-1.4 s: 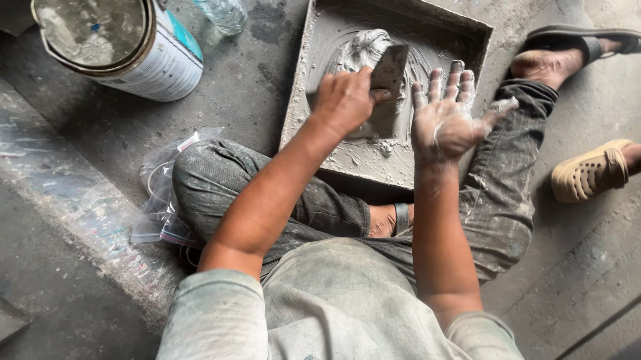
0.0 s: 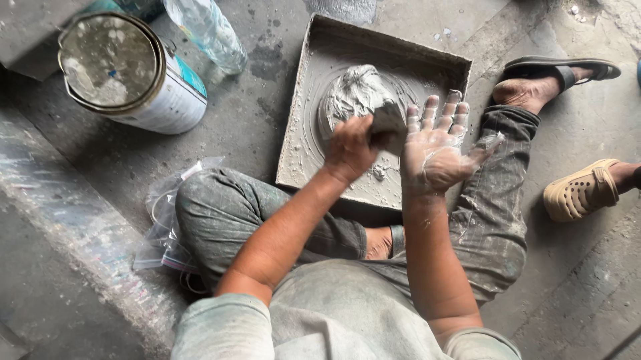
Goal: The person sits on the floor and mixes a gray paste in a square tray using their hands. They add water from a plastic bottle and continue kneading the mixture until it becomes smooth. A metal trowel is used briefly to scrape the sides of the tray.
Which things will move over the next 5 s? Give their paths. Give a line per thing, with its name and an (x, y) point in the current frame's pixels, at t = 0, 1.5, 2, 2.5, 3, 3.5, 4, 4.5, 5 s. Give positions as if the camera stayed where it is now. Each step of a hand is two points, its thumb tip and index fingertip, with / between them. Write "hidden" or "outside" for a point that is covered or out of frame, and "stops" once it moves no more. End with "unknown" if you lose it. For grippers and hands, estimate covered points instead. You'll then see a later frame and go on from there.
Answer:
flat metal trowel blade: (386, 125) (390, 149) (392, 129) (395, 118) (383, 110) (379, 120) (397, 130) (392, 128) (389, 122)
left hand: (391, 137)/(376, 119) (390, 141)/(386, 135) (387, 127)/(381, 120) (394, 124)/(385, 114) (379, 117)/(373, 109) (379, 128)/(366, 120) (396, 123)/(387, 122) (387, 125)/(379, 125) (374, 126)/(373, 119)
right hand: (505, 141)/(462, 101) (518, 167)/(459, 117) (493, 172)/(444, 124) (481, 172)/(459, 129) (474, 179)/(439, 141) (437, 180)/(408, 147) (372, 183)/(402, 149) (370, 192)/(395, 144) (384, 180)/(400, 171)

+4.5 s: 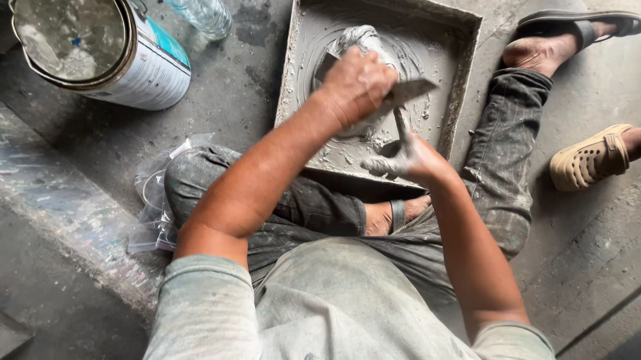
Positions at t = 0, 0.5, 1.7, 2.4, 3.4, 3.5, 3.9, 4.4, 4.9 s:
flat metal trowel blade: (393, 95) (390, 89) (391, 107) (414, 92) (390, 87) (393, 85) (389, 96) (382, 100) (386, 104)
left hand: (387, 92)/(379, 93) (374, 94)/(372, 86) (381, 107)/(377, 102) (376, 113)/(383, 97) (374, 97)/(379, 85) (382, 93)/(385, 82) (381, 100)/(378, 91) (377, 100)/(369, 98) (376, 105)/(370, 102)
right hand: (370, 166)/(396, 113) (384, 152)/(401, 142) (439, 131)/(440, 117) (441, 133)/(419, 103) (403, 158)/(384, 127) (398, 160)/(387, 134) (383, 172)/(383, 147) (389, 182)/(376, 155) (382, 187)/(384, 162)

